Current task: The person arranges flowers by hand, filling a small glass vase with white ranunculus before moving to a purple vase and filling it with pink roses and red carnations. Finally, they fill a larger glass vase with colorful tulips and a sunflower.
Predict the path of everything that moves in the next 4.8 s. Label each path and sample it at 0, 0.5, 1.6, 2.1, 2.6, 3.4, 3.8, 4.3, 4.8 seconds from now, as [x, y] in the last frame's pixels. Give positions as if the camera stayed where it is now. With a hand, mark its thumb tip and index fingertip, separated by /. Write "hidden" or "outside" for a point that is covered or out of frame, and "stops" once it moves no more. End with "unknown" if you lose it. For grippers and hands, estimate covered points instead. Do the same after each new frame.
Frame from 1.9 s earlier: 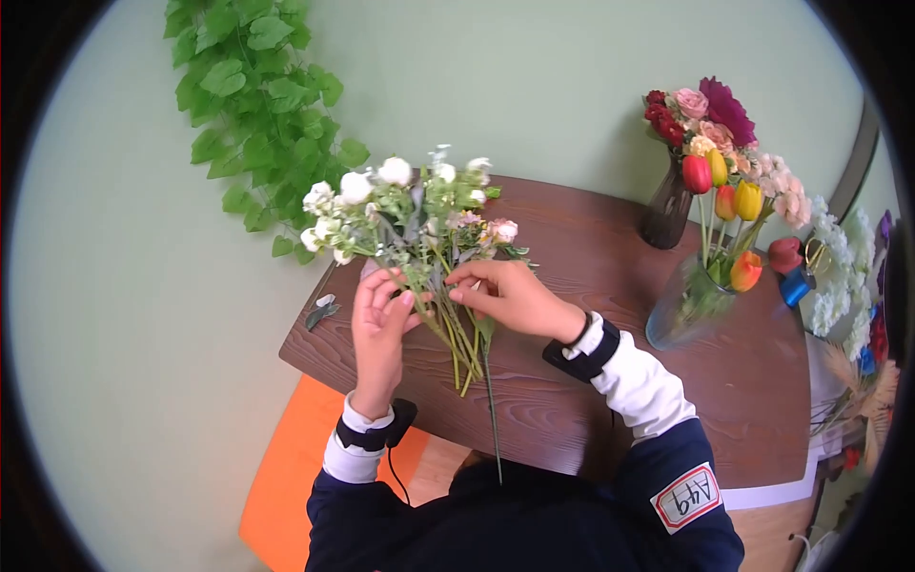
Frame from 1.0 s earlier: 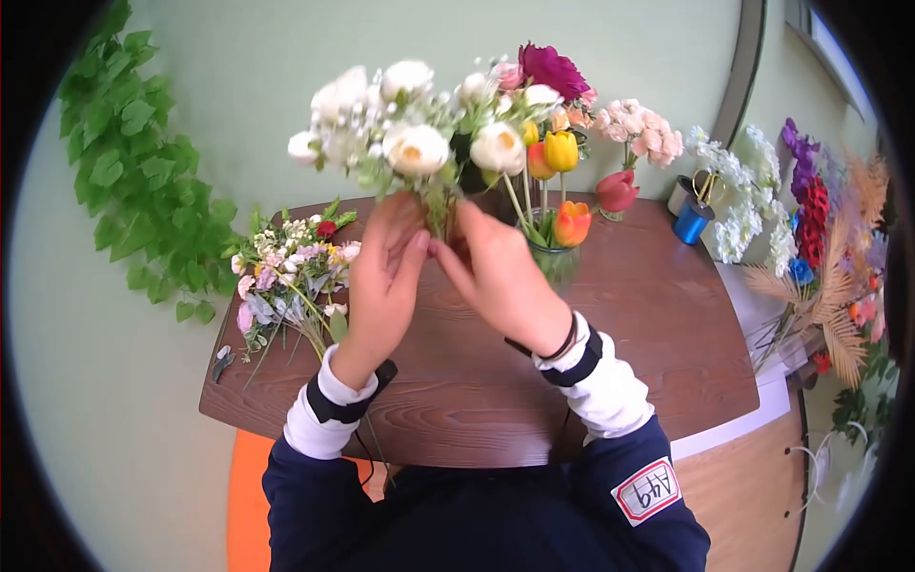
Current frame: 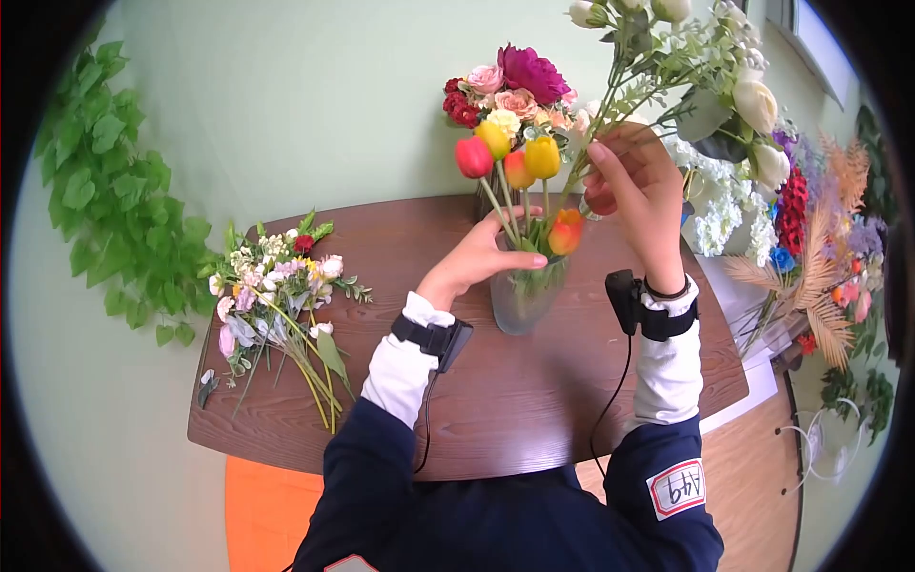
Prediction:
white ranunculus bunch: [669, 83] [718, 115] [623, 148] [581, 178] [601, 134] [663, 111] [683, 117] [667, 117] [628, 124]
large clear glass vase: [525, 289] [517, 282] [510, 274] stops
colorful tulip bunch: [523, 183] [484, 194] [478, 182] [470, 181] [472, 180] [475, 176] stops
left hand: [544, 266]/[540, 218] [550, 240]/[506, 207] [534, 248]/[493, 203] [531, 249]/[495, 198] [531, 248]/[496, 198] [501, 217]/[486, 193] [493, 215]/[484, 193] [499, 225]/[470, 189] [518, 232]/[483, 193]
right hand: [596, 148]/[601, 142] [641, 161]/[646, 154] [555, 210]/[557, 205] [530, 228]/[535, 215] [561, 182]/[561, 183] [620, 139]/[615, 141] [653, 151]/[647, 153] [621, 150]/[617, 151] [584, 168]/[584, 168]

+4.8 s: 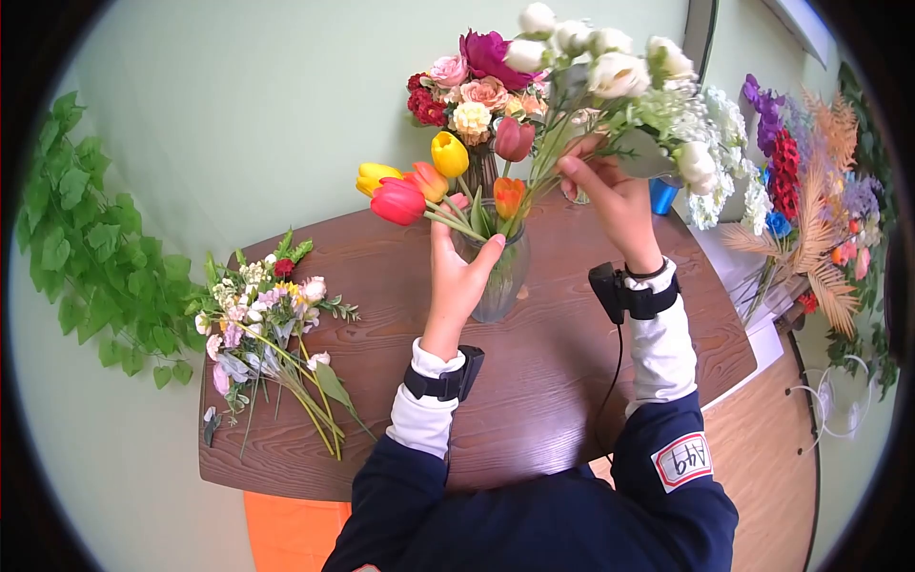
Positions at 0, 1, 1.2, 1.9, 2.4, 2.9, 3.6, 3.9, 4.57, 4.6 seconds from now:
white ranunculus bunch: [612, 107] [529, 172] [522, 178] [505, 196] [493, 208] [498, 205] [497, 205] [509, 205] stops
large clear glass vase: [496, 277] [497, 279] [496, 279] [488, 283] [488, 283] [488, 283] [488, 283] [488, 283] [474, 281] [473, 282]
colorful tulip bunch: [449, 182] [423, 184] [420, 183] [430, 167] [435, 171] [435, 171] [435, 171] [435, 171] [420, 188] [417, 193]
left hand: [500, 237]/[458, 198] [490, 230]/[464, 199] [491, 229]/[460, 200] [469, 230]/[449, 204] [437, 240]/[430, 219] [455, 261]/[447, 229] [470, 252]/[462, 223] [489, 268]/[480, 237] [472, 287]/[442, 224] [466, 285]/[437, 223]
right hand: [566, 162]/[566, 161] [544, 209]/[544, 198] [546, 217]/[543, 204] [539, 232]/[537, 222] [524, 234]/[531, 221] [521, 239]/[532, 223] [513, 212]/[514, 186] [525, 213]/[524, 190] [489, 303]/[503, 221] [486, 303]/[499, 221]

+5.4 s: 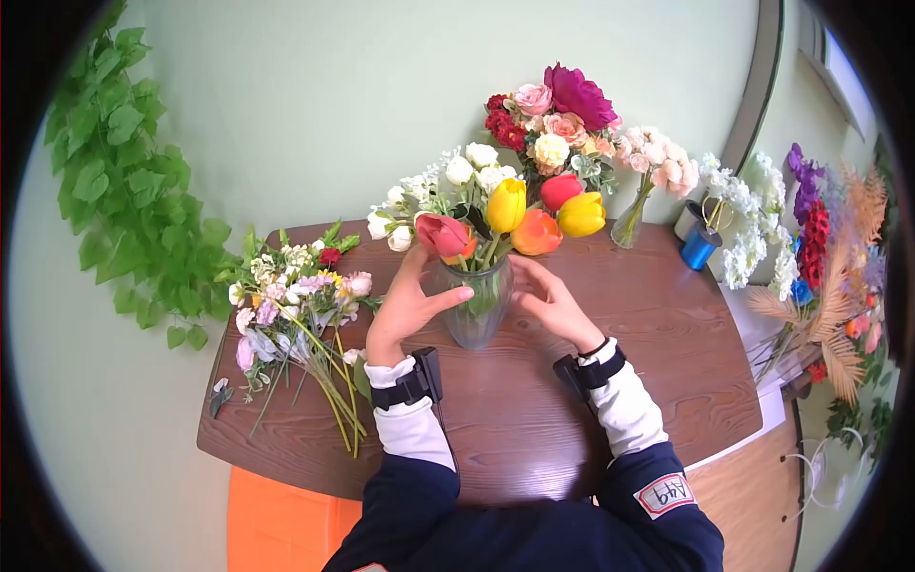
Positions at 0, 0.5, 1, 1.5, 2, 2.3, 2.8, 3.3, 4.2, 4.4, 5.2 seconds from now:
white ranunculus bunch: [436, 193] [407, 179] [364, 156] [364, 157] [360, 156] [361, 144] [368, 135] [371, 146] [439, 211] stops
large clear glass vase: [473, 302] [454, 276] [407, 247] [408, 247] [411, 244] [408, 231] [408, 222] [417, 239] [494, 317] stops
colorful tulip bunch: [515, 225] [480, 188] [416, 168] [420, 166] [420, 167] [407, 155] [401, 149] [410, 158] [516, 231] [518, 230] [521, 225]
left hand: [470, 291]/[439, 239] [455, 263]/[423, 222] [418, 277]/[378, 252] [420, 272]/[374, 254] [425, 211]/[373, 197] [420, 197]/[376, 186] [418, 189]/[375, 178] [426, 205]/[376, 193] [497, 298]/[461, 253] stops
right hand: [511, 298]/[509, 258] [454, 295]/[473, 233] [460, 339]/[463, 311] [461, 338]/[465, 307] [468, 345]/[464, 310] [468, 345]/[466, 309] [468, 346]/[467, 310] [470, 345]/[470, 314] [496, 324]/[490, 249] [494, 325]/[484, 250] unknown

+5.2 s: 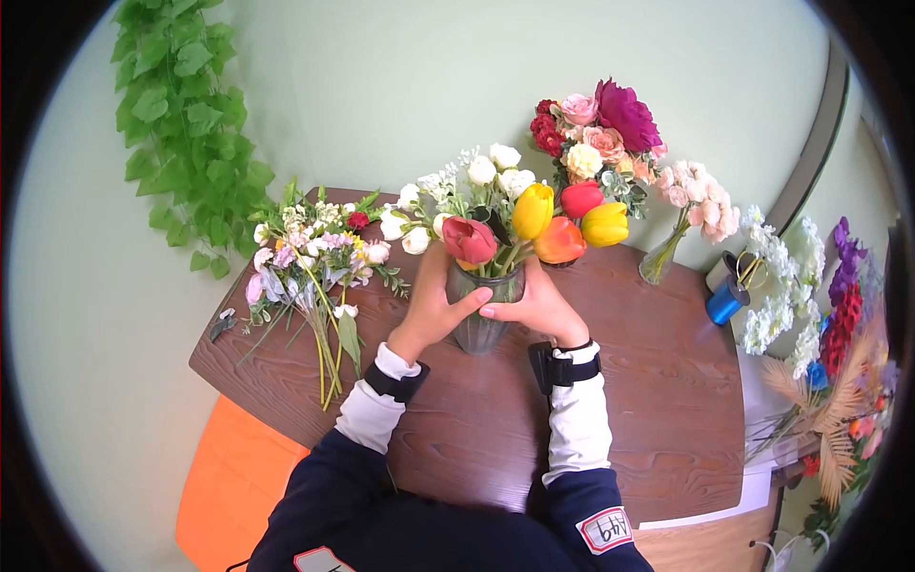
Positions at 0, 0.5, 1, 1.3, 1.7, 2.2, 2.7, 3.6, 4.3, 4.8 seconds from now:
white ranunculus bunch: [457, 193] [500, 199] [511, 199] [519, 198] [570, 211] [530, 203] [436, 189] [416, 203] [435, 228] [442, 237]
colorful tulip bunch: [536, 227] [539, 226] [530, 229] [529, 229] [530, 230] [531, 229] [540, 227] [546, 225] [551, 216] [547, 216]
left hand: [487, 292]/[466, 243] [448, 258]/[453, 247] [465, 273]/[459, 248] [455, 261]/[455, 237] [442, 252]/[439, 235] [452, 257]/[436, 218] [465, 262]/[449, 221] [478, 302]/[456, 242] [472, 300]/[465, 253] [469, 305]/[464, 257]

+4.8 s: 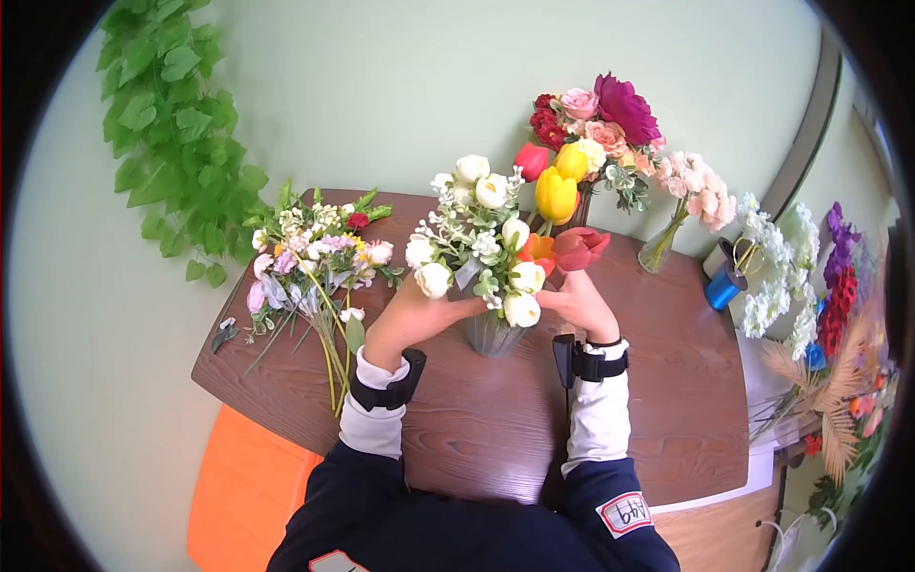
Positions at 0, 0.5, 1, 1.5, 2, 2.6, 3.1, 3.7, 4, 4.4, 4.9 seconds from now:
white ranunculus bunch: [475, 240] [476, 241] [456, 226] [425, 142] [201, 138] [379, 256] [400, 270] stops
pink and lilac mixed bouquet: [306, 280] [306, 280] [306, 280] [306, 280] [306, 280] [306, 280] [304, 285] [329, 282] [315, 287] stops
left hand: [483, 303]/[475, 255] [484, 299]/[485, 263] [488, 269]/[477, 242] [466, 172]/[453, 145] [221, 137]/[220, 111] [371, 264]/[379, 268] [327, 292]/[323, 281] [373, 322]/[360, 306] [342, 316]/[337, 308] [303, 322]/[288, 330] [336, 335]/[326, 320]
right hand: [520, 298]/[526, 245] [520, 302]/[523, 248] [515, 268]/[532, 240] [521, 269]/[528, 241] [521, 270]/[524, 237] [521, 270]/[524, 234] [525, 263]/[520, 239] [524, 264]/[520, 236] [525, 264]/[520, 237] [525, 266]/[523, 236] [553, 351]/[552, 322]

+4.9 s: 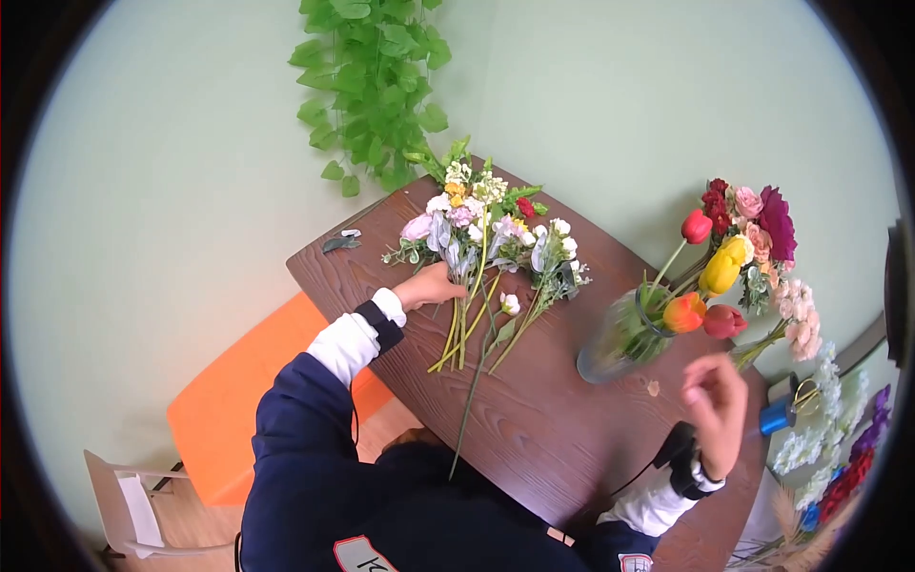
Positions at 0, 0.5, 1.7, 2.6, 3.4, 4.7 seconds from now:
pink and lilac mixed bouquet: [466, 246] [453, 215] [489, 206] [500, 198] [494, 189] [510, 198]
yellow sunflower stem: [516, 225] hidden [481, 198] [470, 173] [463, 155] [483, 199]
left hand: [468, 295]/[461, 277] [466, 271]/[481, 248] [497, 215]/[503, 217] [482, 185]/[488, 181] [466, 171]/[472, 170] [484, 215]/[488, 227]
right hand: [679, 390]/[689, 367] [451, 293]/[481, 259] [504, 272]/[498, 252] [508, 286]/[501, 266] [500, 281]/[491, 272] [539, 292]/[529, 283]

